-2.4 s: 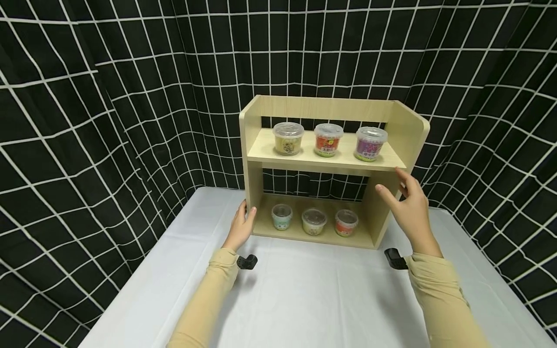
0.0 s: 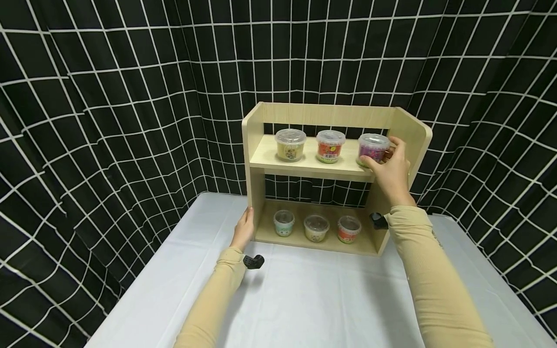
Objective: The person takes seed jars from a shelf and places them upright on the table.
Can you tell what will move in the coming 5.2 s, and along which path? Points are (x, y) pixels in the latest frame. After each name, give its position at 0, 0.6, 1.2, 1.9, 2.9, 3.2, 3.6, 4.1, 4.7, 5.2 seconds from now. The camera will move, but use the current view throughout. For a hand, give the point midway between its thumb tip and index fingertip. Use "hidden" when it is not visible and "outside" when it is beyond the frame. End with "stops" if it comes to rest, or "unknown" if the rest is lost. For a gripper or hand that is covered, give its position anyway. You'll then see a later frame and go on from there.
seed jar with purple label: (373, 150) (375, 150) (350, 176) (323, 217) (303, 240) (297, 241) (287, 244) (284, 247) stops
right hand: (382, 146) (385, 147) (361, 176) (333, 218) (312, 242) (304, 243) (294, 246) (291, 248) (289, 249) (288, 252)

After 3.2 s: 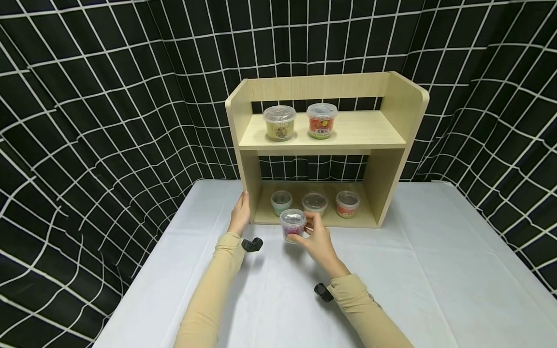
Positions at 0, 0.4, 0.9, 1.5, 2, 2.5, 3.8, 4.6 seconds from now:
seed jar with purple label: (293, 224) (284, 228) (281, 231) (280, 234) (279, 235) (279, 237) stops
right hand: (301, 225) (291, 229) (289, 231) (288, 233) (286, 236) (286, 238) (298, 231) (308, 194)

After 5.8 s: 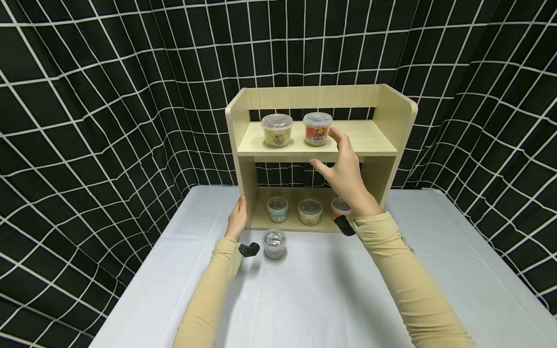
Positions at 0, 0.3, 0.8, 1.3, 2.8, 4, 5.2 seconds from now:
seed jar with red label: (317, 129) (317, 129) (317, 129) (317, 129) (317, 130) (318, 126) (304, 138)
right hand: (326, 144) (328, 138) (334, 122) (332, 119) (325, 123) (326, 122) (311, 136)

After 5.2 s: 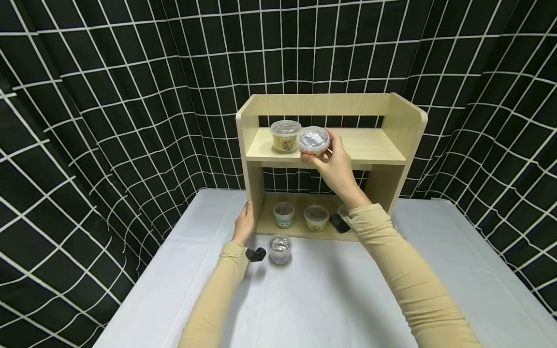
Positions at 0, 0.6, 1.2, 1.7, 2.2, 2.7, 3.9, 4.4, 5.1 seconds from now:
seed jar with red label: (313, 144) (310, 171) (314, 199) (315, 220) (311, 234) (309, 244) (309, 248) stops
right hand: (320, 143) (318, 168) (322, 196) (322, 219) (318, 232) (316, 244) (315, 247) stops

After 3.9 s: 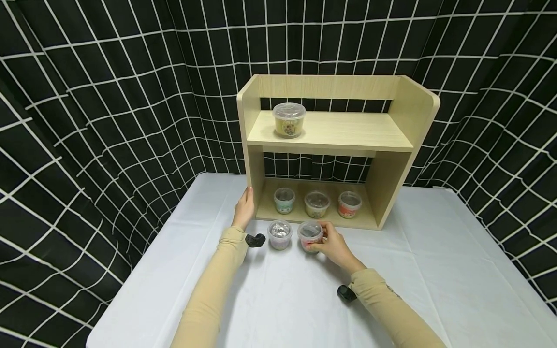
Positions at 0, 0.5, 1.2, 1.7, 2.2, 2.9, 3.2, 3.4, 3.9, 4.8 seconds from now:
right hand: (316, 235) (317, 237) (318, 238) (320, 237) (325, 222) (331, 174) (327, 161) (323, 154) (317, 133) (307, 112)

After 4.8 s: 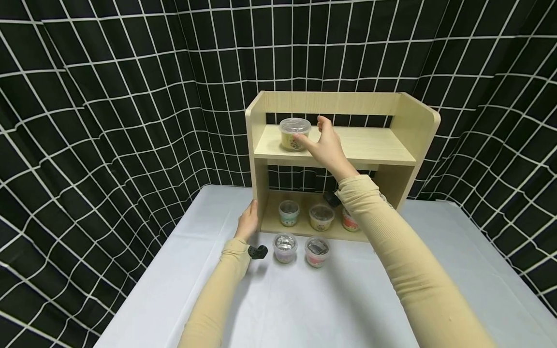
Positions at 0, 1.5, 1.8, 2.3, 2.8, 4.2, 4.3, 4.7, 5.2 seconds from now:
seed jar with yellow label: (294, 134) (294, 135) (295, 135) (295, 137) (302, 133) (333, 144) (337, 150) (346, 181) (358, 207)
right hand: (312, 125) (303, 126) (303, 127) (304, 128) (310, 126) (343, 140) (347, 145) (357, 177) (369, 202)

